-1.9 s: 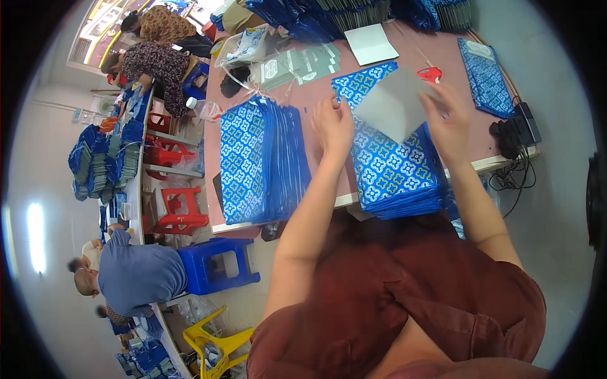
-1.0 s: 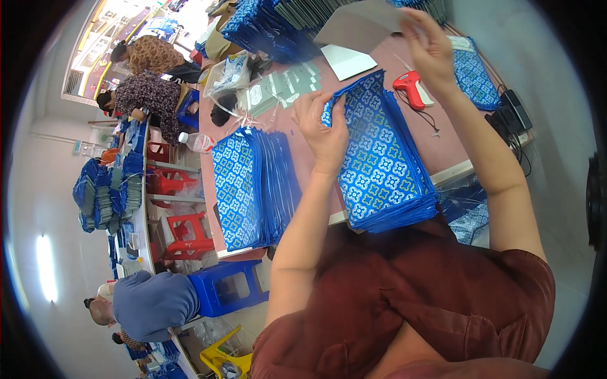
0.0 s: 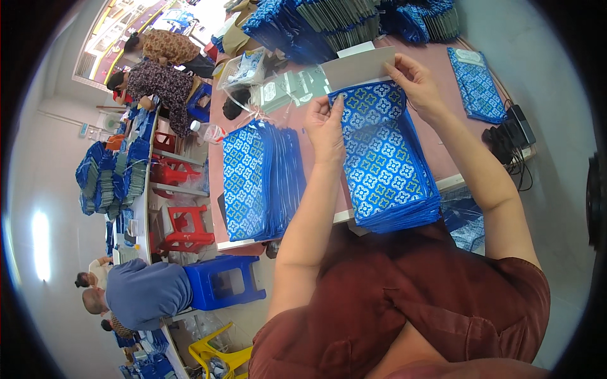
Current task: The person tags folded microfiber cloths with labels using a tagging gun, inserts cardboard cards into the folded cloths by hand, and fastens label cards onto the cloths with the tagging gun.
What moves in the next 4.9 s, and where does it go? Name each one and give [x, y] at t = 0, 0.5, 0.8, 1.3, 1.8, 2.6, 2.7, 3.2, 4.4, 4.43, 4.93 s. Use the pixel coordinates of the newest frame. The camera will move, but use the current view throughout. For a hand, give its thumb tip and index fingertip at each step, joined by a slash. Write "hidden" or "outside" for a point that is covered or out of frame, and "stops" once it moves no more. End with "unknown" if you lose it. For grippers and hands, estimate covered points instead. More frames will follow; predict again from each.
gray-green label card with white back: [359, 69] [345, 69] [347, 74] [340, 77] [353, 99] [364, 110] [361, 109] [361, 108] [368, 133] [367, 139] [387, 141]
blue patterned microfiber cloth: [379, 152] [377, 153] [377, 152] [377, 151] [378, 153] [382, 163] [381, 162] [383, 164] [387, 181] [388, 181] [392, 185]
left hand: [341, 98]/[335, 94] [333, 99]/[327, 96] [343, 97]/[333, 87] [341, 106]/[334, 90] [342, 112]/[341, 100] [344, 118]/[342, 105] [346, 118]/[344, 108] [336, 110]/[338, 104] [364, 159]/[352, 137] [365, 163]/[352, 139] [370, 166]/[365, 144]
right hand: [387, 68]/[378, 61] [379, 79]/[376, 67] [379, 84]/[377, 69] [378, 78]/[382, 76] [387, 85]/[380, 77] [382, 97]/[381, 92] [380, 97]/[378, 91] [383, 111]/[367, 82] [395, 131]/[397, 101] [394, 140]/[396, 106] [374, 147]/[337, 119]

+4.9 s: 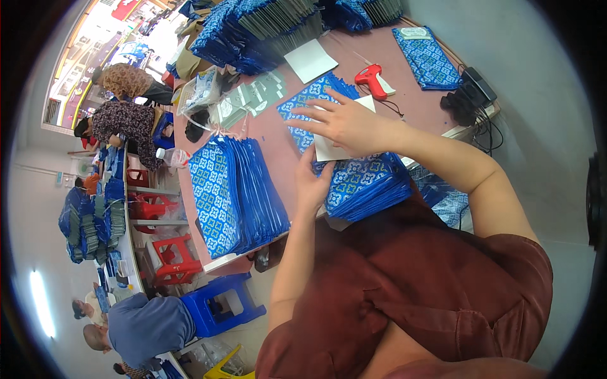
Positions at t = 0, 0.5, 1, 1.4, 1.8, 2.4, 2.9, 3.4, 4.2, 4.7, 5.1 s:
gray-green label card with white back: [343, 133] [357, 132] [305, 115] [308, 116] [308, 120] [315, 104] [314, 110] [321, 119] [331, 124] [332, 148] [338, 147]
blue patterned microfiber cloth: [358, 175] [360, 171] [347, 159] [349, 162] [347, 161] [345, 159] [347, 161] [349, 163] [352, 170] [353, 177] [356, 178]
left hand: [333, 162]/[324, 142] [339, 160]/[330, 146] [315, 139]/[307, 130] [312, 136]/[305, 128] [310, 138]/[306, 128] [307, 133]/[275, 115] [303, 138]/[295, 127] [310, 151]/[299, 135] [307, 154]/[297, 137] [297, 158]/[305, 156] [305, 151]/[297, 134]
right hand: [332, 142]/[290, 122] [347, 114]/[341, 108] [329, 88]/[314, 88] [333, 102]/[320, 99] [333, 104]/[320, 101] [347, 105]/[342, 99] [351, 109]/[346, 100] [360, 115]/[356, 105] [360, 122]/[353, 111] [367, 115]/[356, 88] [354, 126]/[352, 116]

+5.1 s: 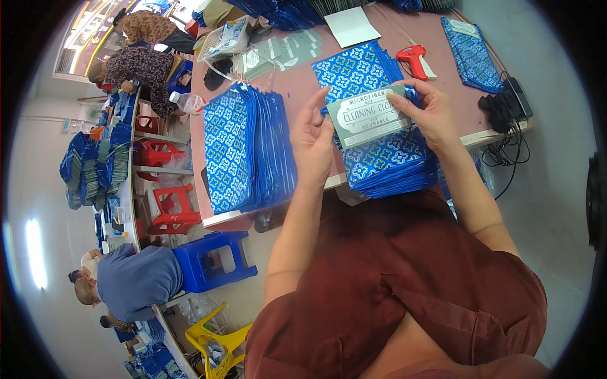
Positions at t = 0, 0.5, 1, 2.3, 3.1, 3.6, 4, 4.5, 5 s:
gray-green label card with white back: [370, 116] [376, 122] [370, 119] [400, 131] [360, 114] [376, 116] [376, 118] [376, 119] [372, 122]
blue patterned microfiber cloth: [383, 152] [385, 150] [382, 145] [407, 150] [381, 144] [393, 150] stops
red tagging gun: [414, 61] [414, 61] [414, 61] [414, 61] [456, 94] [446, 101] [441, 103] [435, 104] [439, 131]
left hand: [333, 113]/[328, 93] [365, 131]/[363, 119] [358, 128]/[356, 121] [386, 142]/[384, 132] [354, 134]/[347, 116] [369, 137]/[364, 121] [371, 141]/[363, 123] [377, 117]/[370, 99] [384, 121]/[380, 113]
right hand: [391, 97]/[389, 88] [399, 103]/[397, 96] [400, 100]/[392, 94] [429, 51]/[435, 54] [436, 94]/[430, 87] [413, 116]/[428, 91] unknown

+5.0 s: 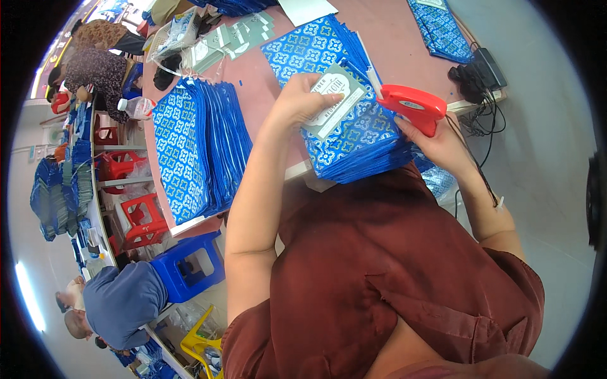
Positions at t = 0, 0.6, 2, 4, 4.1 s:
gray-green label card with white back: [332, 100] [337, 100] [337, 101] [419, 143] [421, 143]
blue patterned microfiber cloth: [353, 131] [354, 134] [353, 135] [395, 97] [397, 96]
red tagging gun: [414, 105] [409, 105] hidden [458, 184] [458, 184]
left hand: [345, 98]/[340, 90] [350, 98]/[345, 88] [352, 99]/[346, 83] [377, 153]/[413, 127] [377, 155]/[414, 128]

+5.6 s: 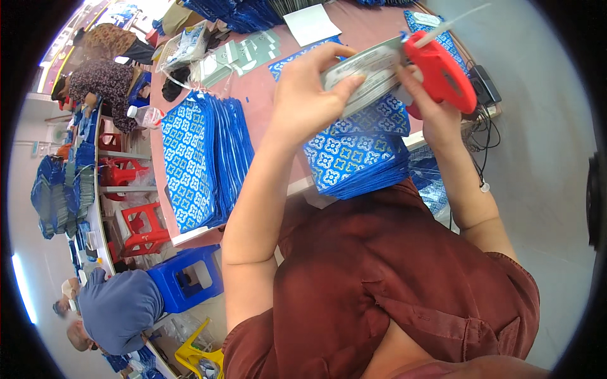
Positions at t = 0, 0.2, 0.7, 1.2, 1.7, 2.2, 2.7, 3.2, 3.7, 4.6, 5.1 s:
gray-green label card with white back: [365, 76] [370, 62] [351, 58] [356, 56] [354, 60] [369, 66] [369, 65] [285, 41] [272, 22] [310, 73] [334, 129]
blue patterned microfiber cloth: [368, 116] [365, 108] [365, 98] [377, 83] [380, 82] [387, 88] [383, 89] [334, 76] [331, 67] [342, 146] [348, 171]
red tagging gun: [440, 72] [448, 69] [431, 105] [395, 113] [392, 114] [389, 114] [388, 112] [422, 104] [398, 80] [400, 87] [400, 87]
left hand: [355, 83]/[349, 60] [350, 91]/[341, 70] [337, 91]/[333, 80] [342, 96]/[336, 79] [337, 103]/[333, 92] [347, 107]/[345, 100] [343, 104]/[341, 87] [289, 75]/[282, 69] [267, 73]/[257, 61] [297, 99]/[290, 83] [310, 136]/[315, 128]
right hand: [403, 78]/[406, 64] [410, 68]/[416, 55] [392, 109]/[396, 91] [370, 125]/[373, 114] [368, 125]/[370, 113] [364, 126]/[367, 111] [366, 126]/[369, 111] [395, 114]/[396, 96] [401, 92]/[409, 76] [361, 113]/[360, 97] [355, 107]/[345, 76]

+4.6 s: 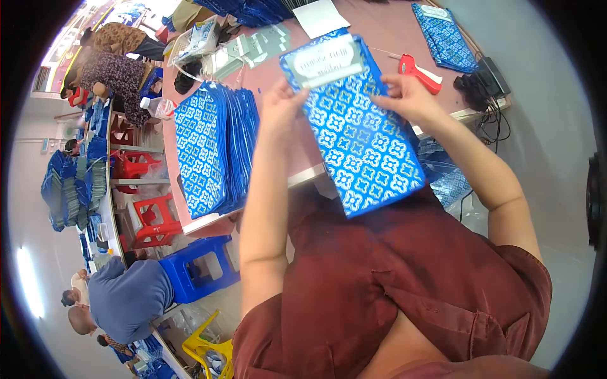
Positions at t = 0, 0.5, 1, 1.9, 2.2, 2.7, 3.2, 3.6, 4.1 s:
gray-green label card with white back: [324, 63] [347, 113] [336, 118] [339, 128] [339, 128] [339, 128] hidden hidden hidden
blue patterned microfiber cloth: [356, 128] [361, 149] [370, 161] [364, 153] stops
blue patterned microfiber cloth: [322, 69] [322, 69] [322, 69] [336, 85] [340, 78] [364, 115] [358, 127] [363, 125] [364, 114]
gray-green label card with white back: [321, 17] [321, 17] [321, 17] [321, 17] [321, 17] [321, 17] [321, 17] [311, 27] [297, 13]
left hand: [312, 88]/[305, 74] [324, 125]/[330, 116] [348, 144]/[354, 130] [312, 76]/[298, 75] [334, 95]/[326, 87] [351, 154]/[362, 130] [353, 167]/[358, 140] [367, 169]/[370, 141] [360, 170]/[365, 138]
right hand: [373, 102]/[373, 87] [367, 95]/[357, 66] [362, 128]/[353, 108] [359, 138]/[350, 116] [359, 141]/[352, 121] [406, 66]/[399, 60] [337, 35]/[343, 24] [340, 35]/[345, 32] [343, 25]/[345, 17]

